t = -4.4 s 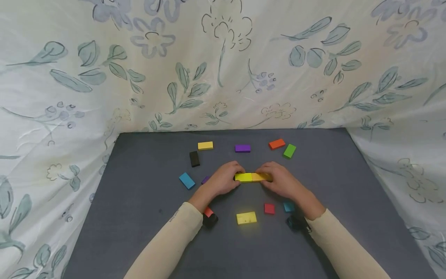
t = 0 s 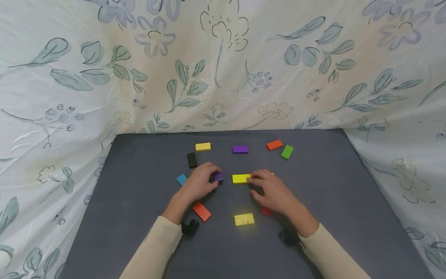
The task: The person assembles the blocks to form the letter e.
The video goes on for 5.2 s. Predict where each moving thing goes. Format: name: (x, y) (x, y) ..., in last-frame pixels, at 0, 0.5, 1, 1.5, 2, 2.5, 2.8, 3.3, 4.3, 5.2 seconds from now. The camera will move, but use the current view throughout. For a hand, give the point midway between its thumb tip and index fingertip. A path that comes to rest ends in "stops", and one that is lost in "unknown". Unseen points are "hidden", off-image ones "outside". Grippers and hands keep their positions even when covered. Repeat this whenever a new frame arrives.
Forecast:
small dark purple square block: (219, 177) (226, 179) stops
left hand: (221, 178) (228, 179) (229, 178) (230, 178) (230, 178) (232, 178) (233, 178) (249, 180) (263, 192) (263, 191)
right hand: (251, 188) (251, 187) (249, 186) (249, 186) (249, 185) (251, 185) (252, 183) (265, 165) (287, 152) (293, 147)

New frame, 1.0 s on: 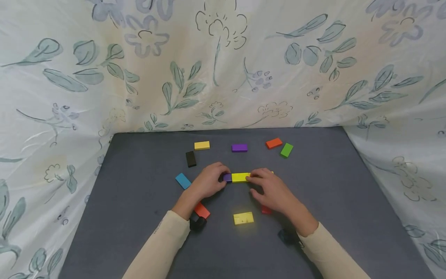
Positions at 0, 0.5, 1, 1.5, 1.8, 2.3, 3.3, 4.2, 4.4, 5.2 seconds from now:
left hand: (230, 179) (230, 179) (230, 179) (232, 179) (234, 178) (249, 181) (264, 193) stops
right hand: (250, 186) (250, 186) (250, 186) (252, 185) (252, 184) (266, 165) (288, 152) (294, 146) (293, 147) (292, 150)

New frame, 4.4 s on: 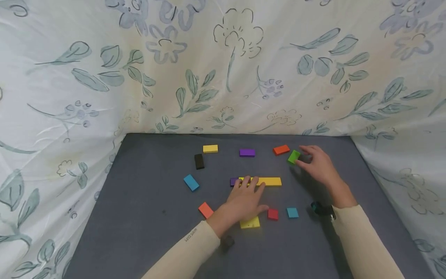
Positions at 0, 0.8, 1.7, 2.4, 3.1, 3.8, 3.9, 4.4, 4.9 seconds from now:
green block: (294, 157) (294, 157) (294, 159) (290, 164) (288, 165) (285, 165) (284, 165) (280, 167) (277, 170)
right hand: (300, 155) (299, 157) (297, 160) (293, 160) (288, 163) (285, 164) (284, 164) (279, 166) (277, 169)

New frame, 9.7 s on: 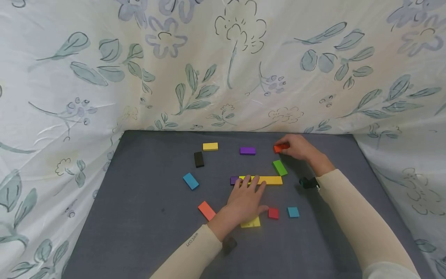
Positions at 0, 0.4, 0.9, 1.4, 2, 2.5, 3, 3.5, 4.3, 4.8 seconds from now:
red-orange block: (281, 147) (280, 148) (278, 147) (275, 147) (271, 148) (268, 150) (266, 154) (264, 155) stops
right hand: (280, 148) (280, 149) (278, 147) (275, 147) (271, 149) (268, 150) (265, 153) (264, 156) (264, 156) (263, 152)

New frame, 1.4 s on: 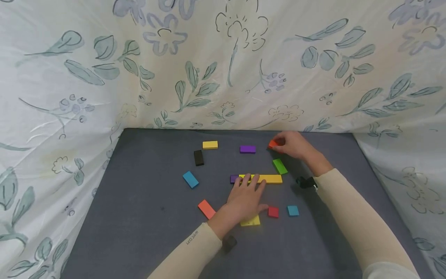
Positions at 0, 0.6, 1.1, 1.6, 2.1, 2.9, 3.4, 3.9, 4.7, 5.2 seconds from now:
red-orange block: (275, 145) (271, 146) (268, 149) (266, 152) (264, 154) stops
right hand: (275, 145) (271, 147) (268, 148) (266, 152) (265, 154) (264, 155) (264, 150) (257, 142) (246, 147) (245, 149)

